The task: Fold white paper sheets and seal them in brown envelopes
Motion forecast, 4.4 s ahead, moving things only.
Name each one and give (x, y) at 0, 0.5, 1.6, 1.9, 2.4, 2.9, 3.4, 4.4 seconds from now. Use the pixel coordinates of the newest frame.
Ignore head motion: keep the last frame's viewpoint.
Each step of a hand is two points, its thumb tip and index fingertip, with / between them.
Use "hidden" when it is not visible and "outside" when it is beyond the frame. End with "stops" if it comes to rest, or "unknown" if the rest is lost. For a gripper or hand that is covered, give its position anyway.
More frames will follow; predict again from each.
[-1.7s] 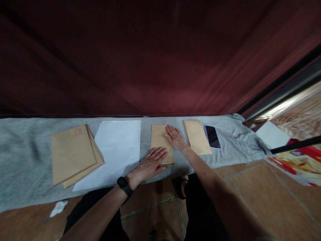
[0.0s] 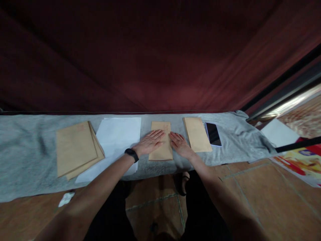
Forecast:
left hand: (162, 143)/(165, 134) (161, 161)/(167, 149) (159, 165)/(165, 157) (157, 162)/(162, 154) (156, 162)/(161, 155) (155, 160)/(159, 156) (154, 159)/(156, 158) (153, 156)/(155, 157)
right hand: (172, 142)/(169, 135) (172, 142)/(168, 135) (166, 149)/(164, 139) (166, 161)/(163, 149) (167, 167)/(162, 157) (166, 160)/(163, 159) (167, 158)/(165, 159) (159, 168)/(154, 158)

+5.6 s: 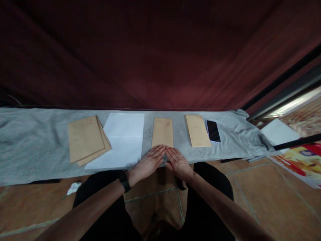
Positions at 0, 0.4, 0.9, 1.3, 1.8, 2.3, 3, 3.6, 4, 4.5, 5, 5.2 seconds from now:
left hand: (160, 160)/(166, 151) (163, 167)/(162, 151) (159, 167)/(156, 151) (159, 166)/(159, 153) (157, 160)/(155, 151) (154, 153)/(155, 152) (168, 128)/(170, 122) (169, 135)/(172, 129) (168, 146)/(173, 140) (164, 162)/(170, 152) (162, 165)/(170, 151) (160, 165)/(170, 151)
right hand: (166, 163)/(164, 151) (167, 164)/(165, 151) (171, 164)/(170, 151) (160, 166)/(160, 153) (167, 164)/(167, 151) (171, 160)/(169, 151) stops

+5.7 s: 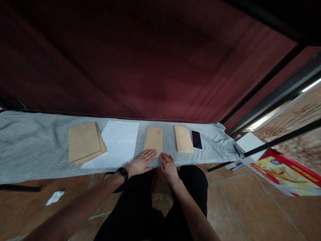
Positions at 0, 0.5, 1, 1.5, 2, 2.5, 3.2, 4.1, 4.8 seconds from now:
left hand: (152, 168)/(158, 155) (152, 167)/(156, 154) (147, 164)/(151, 154) (147, 164)/(151, 155) (154, 147)/(157, 140) (162, 137)/(164, 132) (154, 155)/(159, 150) (147, 165)/(149, 154) (133, 168)/(138, 158)
right hand: (163, 163)/(159, 156) (155, 164)/(153, 155) (154, 162)/(154, 155) (156, 164)/(154, 156) (157, 165)/(156, 156) (157, 164)/(156, 155) (157, 165)/(156, 156) (158, 165)/(157, 156) (153, 165)/(153, 156)

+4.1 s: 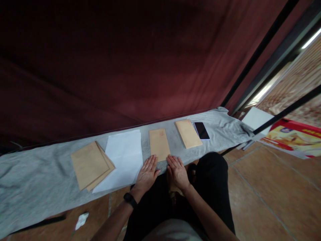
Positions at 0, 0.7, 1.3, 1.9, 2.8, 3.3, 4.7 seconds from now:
left hand: (159, 171)/(158, 159) (146, 177)/(148, 165) (161, 173)/(161, 160) (156, 168)/(156, 160) (161, 171)/(163, 160) (161, 174)/(162, 160) (163, 174)/(162, 161)
right hand: (169, 167)/(166, 158) (165, 169)/(163, 159) (166, 168)/(164, 158) (170, 165)/(168, 157) (164, 143)/(162, 137) (158, 138)/(157, 131) (155, 158)/(150, 152)

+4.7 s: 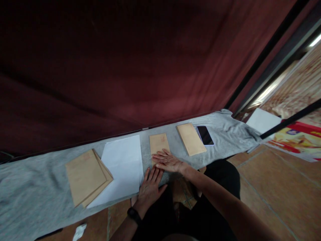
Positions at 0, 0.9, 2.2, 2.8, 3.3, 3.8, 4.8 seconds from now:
left hand: (166, 185)/(163, 170) (166, 185)/(163, 171) (158, 177)/(159, 168) (164, 149)/(165, 142) (167, 154)/(170, 146) (168, 173)/(170, 162) (161, 183)/(161, 169)
right hand: (156, 167)/(151, 160) (159, 170)/(155, 165) (172, 175)/(171, 161) (170, 181)/(166, 169) (171, 180)/(166, 169) (170, 180)/(166, 170) (165, 181)/(163, 170)

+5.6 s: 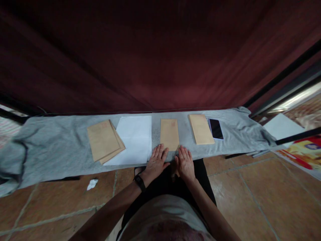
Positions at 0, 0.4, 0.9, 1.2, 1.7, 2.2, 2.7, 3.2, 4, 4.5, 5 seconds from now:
brown envelope: (170, 135) (170, 135) (170, 135) (170, 135) (170, 133) (177, 127) (175, 133) (170, 134) stops
left hand: (168, 162)/(168, 149) (168, 163)/(168, 149) (164, 152)/(166, 149) (163, 150)/(162, 145) (165, 146)/(161, 138) (171, 142)/(170, 141) (173, 147)/(169, 141) (165, 147)/(163, 139) (174, 126)/(175, 119) (176, 131)/(178, 125) (177, 141)/(180, 133)
right hand: (176, 157)/(177, 148) (172, 158)/(172, 149) (174, 157)/(174, 148) (174, 157)/(173, 148) (173, 154)/(173, 146) (182, 144)/(179, 148) (176, 147)/(175, 151) (178, 155)/(174, 149) stops

